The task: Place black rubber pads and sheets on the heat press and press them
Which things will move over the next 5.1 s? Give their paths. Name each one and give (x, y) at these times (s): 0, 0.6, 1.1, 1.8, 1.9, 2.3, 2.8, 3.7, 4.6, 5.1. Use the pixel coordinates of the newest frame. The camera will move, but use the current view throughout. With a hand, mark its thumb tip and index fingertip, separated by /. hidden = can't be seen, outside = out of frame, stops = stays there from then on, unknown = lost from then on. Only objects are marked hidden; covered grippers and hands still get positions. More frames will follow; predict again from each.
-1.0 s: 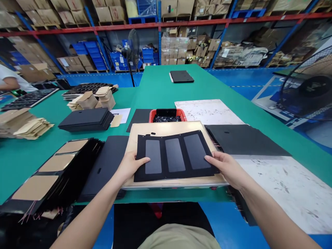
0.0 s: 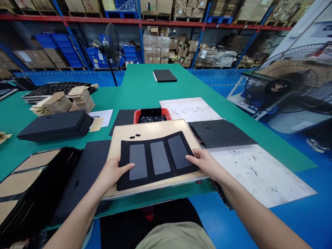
left hand: (135, 163)/(132, 161) (135, 163)/(130, 162) (127, 165)/(123, 162) (125, 169)/(125, 162) (124, 169)/(122, 162) (117, 154)/(121, 155) (118, 153)/(120, 156) (119, 158)/(126, 155) (119, 160)/(125, 152) (116, 161)/(125, 152)

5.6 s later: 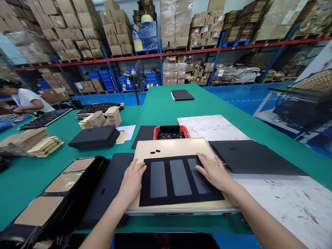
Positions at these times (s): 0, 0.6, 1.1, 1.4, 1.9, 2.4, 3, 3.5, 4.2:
black three-window panel: (179, 178) (180, 178) (180, 178) (180, 178) (183, 186) (180, 185) hidden hidden hidden
left hand: (136, 176)/(147, 167) (135, 175)/(145, 168) (141, 166)/(142, 169) (138, 169)/(142, 171) (167, 224)/(170, 198) (140, 208)/(157, 189) (161, 187)/(155, 166) unknown
right hand: (196, 166)/(196, 155) (207, 170)/(206, 157) (212, 185)/(208, 166) (205, 191)/(199, 178) (206, 192)/(201, 178) (224, 191)/(209, 182) (198, 174)/(198, 158) (172, 153)/(172, 151) (161, 151)/(159, 151)

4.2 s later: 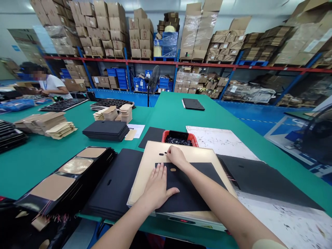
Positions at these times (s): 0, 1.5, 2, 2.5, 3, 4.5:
black sheet with oval slot: (188, 187) (191, 195) (190, 195) (191, 195) (191, 195) (191, 175)
small black oval rubber pad: (166, 153) (174, 178) stops
left hand: (177, 186)/(167, 167) (160, 193)/(170, 181) (160, 191)/(170, 182) (161, 186)/(172, 177) (161, 188)/(173, 178) (172, 191)/(170, 167)
right hand: (170, 153)/(168, 154) (175, 175)/(181, 181) (175, 175)/(181, 180) (175, 175)/(181, 180) (183, 172)/(181, 177) (182, 186)/(176, 175)

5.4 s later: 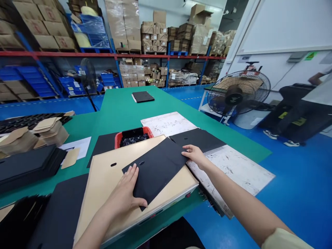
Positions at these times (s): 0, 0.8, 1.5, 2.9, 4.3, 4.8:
black sheet with oval slot: (157, 167) (196, 142) stops
black sheet with oval slot: (60, 218) (60, 218) (66, 227) (119, 211) (128, 199) (139, 183)
black three-window panel: (5, 214) (5, 214) (5, 214) (5, 214) outside outside
left hand: (147, 200)/(139, 167) (139, 211)/(136, 179) (51, 224)/(46, 228) outside outside unknown
right hand: (181, 152)/(182, 148) (222, 138)/(223, 139) (171, 163)/(170, 157) (153, 175)/(150, 174) (155, 172)/(154, 169) (168, 162)/(163, 162)

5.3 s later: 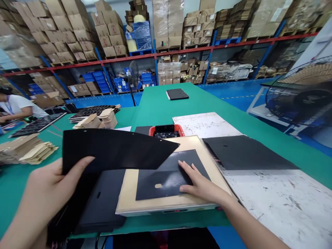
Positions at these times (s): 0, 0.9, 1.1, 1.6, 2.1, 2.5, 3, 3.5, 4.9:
black three-window panel: (119, 149) (175, 170) stops
left hand: (90, 160)/(76, 175) (151, 174)/(149, 173) (152, 175)/(150, 174) (152, 175)/(149, 174) (153, 175)/(149, 174) (153, 175)/(149, 175) (147, 175)/(140, 178) (142, 179)/(141, 174) (136, 164)/(138, 167)
right hand: (180, 188)/(180, 162) (200, 169)/(200, 171) (199, 169)/(200, 174) (199, 171)/(203, 176) (200, 169)/(214, 175) (206, 172)/(211, 176) (207, 173)/(210, 175) (207, 172)/(211, 177) (148, 168)/(143, 166)

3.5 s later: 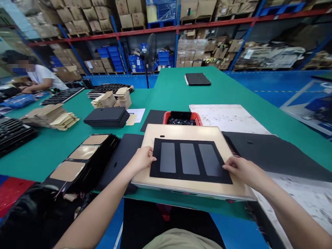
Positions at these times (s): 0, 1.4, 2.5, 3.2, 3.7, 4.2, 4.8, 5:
left hand: (155, 159)/(156, 154) (150, 144)/(152, 147) (156, 178)/(159, 145) (162, 161)/(156, 144) (160, 157)/(157, 145) (153, 150)/(156, 146) (151, 144)/(153, 147) (148, 147)/(152, 151)
right hand: (224, 164)/(227, 170) (163, 149)/(157, 147) (159, 148)/(155, 146) (207, 154)/(212, 142) (227, 179)/(221, 167) (211, 149)/(209, 141) (220, 170)/(216, 156) (223, 175)/(216, 165)

